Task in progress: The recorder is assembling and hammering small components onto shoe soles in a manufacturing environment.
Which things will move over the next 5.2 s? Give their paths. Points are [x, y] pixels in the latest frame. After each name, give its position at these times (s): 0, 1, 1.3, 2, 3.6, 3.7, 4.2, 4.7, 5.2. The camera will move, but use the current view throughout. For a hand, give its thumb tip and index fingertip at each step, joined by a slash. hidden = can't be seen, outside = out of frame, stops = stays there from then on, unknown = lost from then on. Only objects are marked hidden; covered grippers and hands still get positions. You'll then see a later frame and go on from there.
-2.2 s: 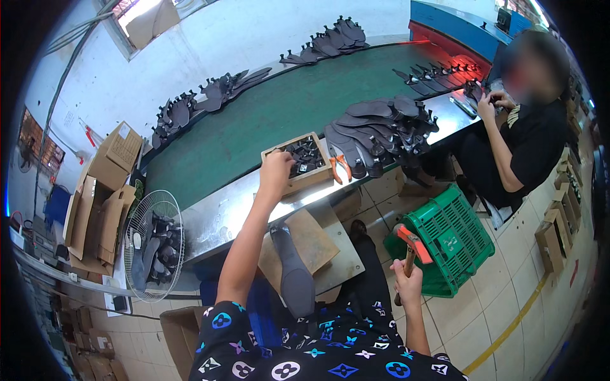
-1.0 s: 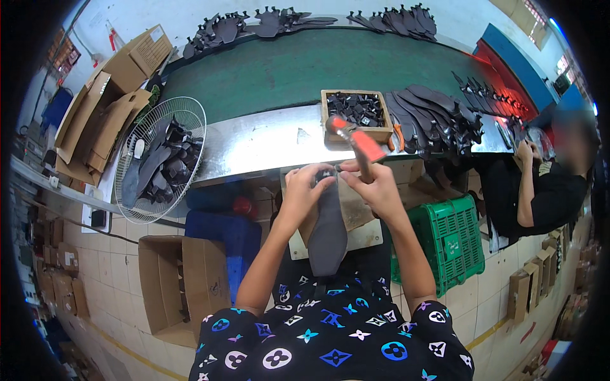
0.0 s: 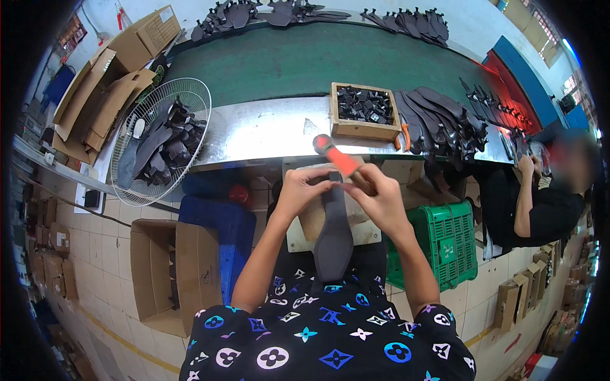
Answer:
red-headed hammer with wooden handle: [348, 167] [445, 220] [394, 189] [335, 208] [387, 185] [409, 185] [424, 186] [328, 208] [337, 212]
dark heeled shoe sole: [335, 233] [332, 232] [339, 245] [346, 326] [349, 223] [345, 223] [347, 232] [356, 321] [361, 282]
small black heel tip: [335, 177] [332, 178] [337, 199] [371, 281] [335, 177] [335, 177] [336, 184] [357, 271] [359, 236]
left hand: [330, 184]/[332, 172] [336, 197]/[319, 154] [337, 208]/[339, 199] [363, 296]/[372, 302] [341, 196]/[334, 166] [339, 196]/[331, 165] [335, 195]/[332, 182] [357, 293]/[354, 293] [361, 251]/[355, 244]
right hand: [349, 188]/[351, 173] [395, 227]/[401, 203] [390, 208]/[392, 185] [376, 291]/[366, 272] [383, 226]/[388, 224] [398, 226]/[403, 225] [404, 216]/[407, 209] [351, 228]/[347, 213] [376, 297]/[366, 264]

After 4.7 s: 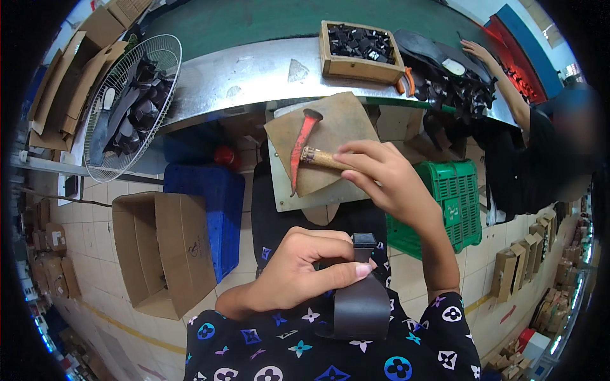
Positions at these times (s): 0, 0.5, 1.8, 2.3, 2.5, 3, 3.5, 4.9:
red-headed hammer with wooden handle: [320, 158] [332, 163] stops
dark heeled shoe sole: [360, 300] [374, 249] [356, 284] [339, 329] [335, 343] [330, 341] [151, 78] hidden
small black heel tip: [363, 240] [364, 192] [378, 224] [393, 292] [396, 318] [388, 314] hidden hidden
left hand: [364, 270]/[359, 269] [367, 211]/[358, 203] [388, 244]/[389, 264] [391, 320]/[382, 330] [390, 340]/[376, 349] [378, 343]/[371, 344] [92, 123]/[97, 122] [290, 37]/outside
right hand: [351, 182]/[345, 163] [386, 272]/[372, 229] [399, 246]/[396, 205] [400, 301]/[392, 275] [400, 322]/[397, 294] [388, 327]/[386, 299] [480, 92]/[485, 90] [457, 10]/[454, 1]

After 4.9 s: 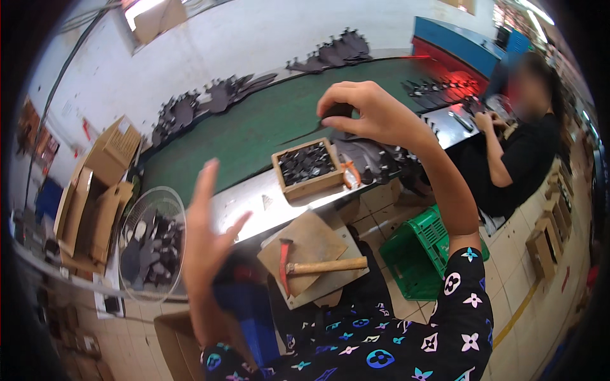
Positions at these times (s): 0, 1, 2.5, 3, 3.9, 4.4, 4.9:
red-headed hammer with wooden handle: [309, 269] [409, 260] [293, 216] [303, 217] [320, 238] [342, 235] [308, 248]
dark heeled shoe sole: [335, 113] [305, 277] [318, 272] [319, 278] [317, 277] [320, 275] [347, 325]
small black heel tip: hidden hidden [290, 229] [293, 231] [293, 232] [294, 232] [314, 285]
left hand: [238, 214]/[210, 170] [309, 172]/[304, 169] [297, 237]/[288, 227] [297, 239]/[290, 225] [294, 242]/[286, 224] [300, 249]/[283, 222] [317, 297]/[324, 302]
right hand: [332, 119]/[328, 112] [394, 269]/[393, 270] [298, 231]/[293, 221] [305, 233]/[298, 222] [320, 258]/[316, 235] [322, 252]/[315, 238] [325, 255]/[317, 240]

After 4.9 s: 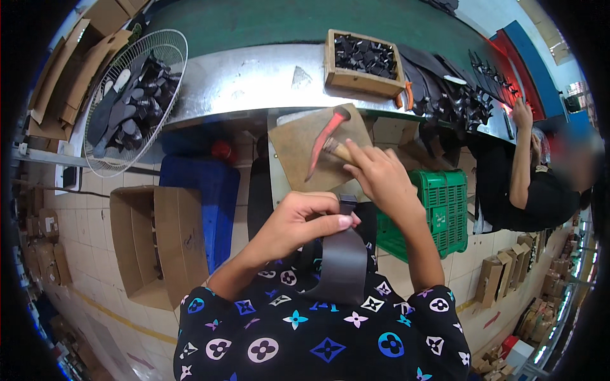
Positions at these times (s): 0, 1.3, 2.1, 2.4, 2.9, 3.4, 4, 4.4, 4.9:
red-headed hammer with wooden handle: [338, 149] [338, 170] stops
dark heeled shoe sole: [343, 257] [347, 302] [334, 295] [338, 300] [335, 313] [345, 309] [345, 269] [449, 217] [447, 230]
small black heel tip: [348, 200] [361, 236] [362, 226] [369, 231] [372, 245] [368, 238] [364, 205] hidden hidden
left hand: [347, 218]/[347, 225] [357, 256]/[366, 271] [359, 246]/[365, 263] [365, 247]/[372, 264] [367, 263]/[375, 278] [368, 258]/[376, 270] [370, 222]/[373, 219] [410, 208]/[407, 164] [363, 181]/[360, 158]
right hand: [357, 166]/[356, 145] [383, 241]/[349, 225] [389, 232]/[349, 227] [390, 227]/[348, 230] [396, 245]/[355, 244] [392, 223]/[346, 207] [372, 290]/[357, 271] [470, 214]/[466, 208] [472, 83]/[478, 86]

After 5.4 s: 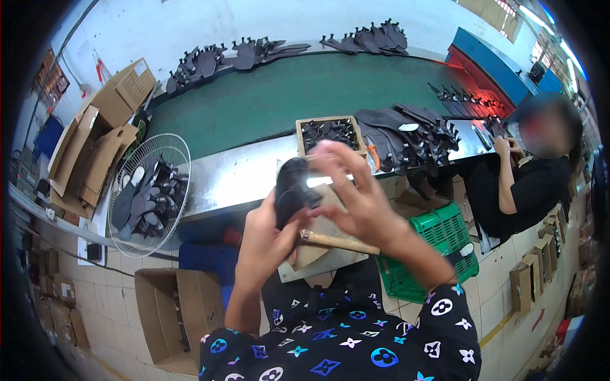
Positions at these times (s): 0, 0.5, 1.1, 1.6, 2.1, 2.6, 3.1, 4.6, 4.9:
red-headed hammer with wooden handle: [324, 239] [396, 265] [420, 234] [380, 209] [326, 185] [309, 206] [307, 213] [316, 216] [317, 234]
dark heeled shoe sole: [293, 192] [311, 252] [313, 251] [313, 251] [319, 256] [321, 258] [321, 262] [325, 303] [328, 322]
small black heel tip: hidden hidden [336, 133] [339, 218] [306, 208] hidden hidden hidden hidden
left hand: [305, 209]/[291, 186] [302, 208]/[282, 185] [332, 133]/[334, 134] [325, 223]/[328, 217] [312, 215]/[304, 207] [309, 219]/[302, 210] [308, 218]/[303, 208] [317, 264]/[320, 263] [324, 287]/[337, 292]
right hand: [314, 213]/[326, 161] [386, 274]/[389, 274] [398, 235]/[396, 231] [342, 227]/[340, 209] [315, 201]/[311, 194] [315, 217]/[314, 202] [320, 219]/[317, 207] [331, 228]/[331, 210] [331, 281]/[318, 262]

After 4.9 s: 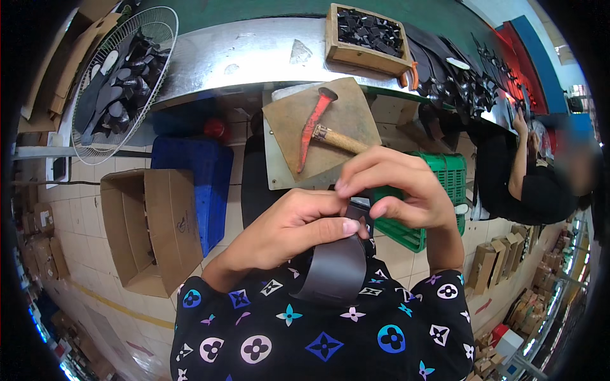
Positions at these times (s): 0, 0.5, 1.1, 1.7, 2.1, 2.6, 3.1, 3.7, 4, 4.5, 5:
red-headed hammer with wooden handle: [332, 137] [332, 137] [332, 137] [343, 148] [406, 208] [408, 202] [412, 214] [424, 202] [440, 183] [490, 108] [464, 125]
dark heeled shoe sole: [335, 265] [308, 294] [87, 94] hidden hidden hidden hidden hidden hidden hidden hidden
dark heeled shoe sole: hidden hidden [452, 39] [305, 146] [271, 133] [153, 71] stops
dark heeled shoe sole: hidden hidden hidden hidden hidden hidden [479, 58] [359, 144] stops
small black heel tip: hidden hidden hidden hidden hidden hidden hidden hidden hidden [403, 71] [405, 123]
left hand: [355, 225]/[364, 233] [361, 270]/[368, 276] [126, 90]/[92, 103] [312, 115]/[315, 108] [264, 97]/[262, 111] [415, 42]/[409, 25] [475, 81]/[471, 74] [345, 83]/[359, 74] [356, 32]/[353, 29] [399, 61]/[400, 67] [391, 124]/[395, 115]
right hand: [374, 223]/[352, 187] [378, 268]/[369, 243] [455, 40]/[464, 44] [361, 172]/[367, 138] [393, 214]/[389, 217] [398, 209]/[396, 210] [397, 218]/[393, 220] [405, 201]/[399, 205] [419, 178]/[411, 181] [451, 113]/[447, 95] [410, 134]/[405, 109]

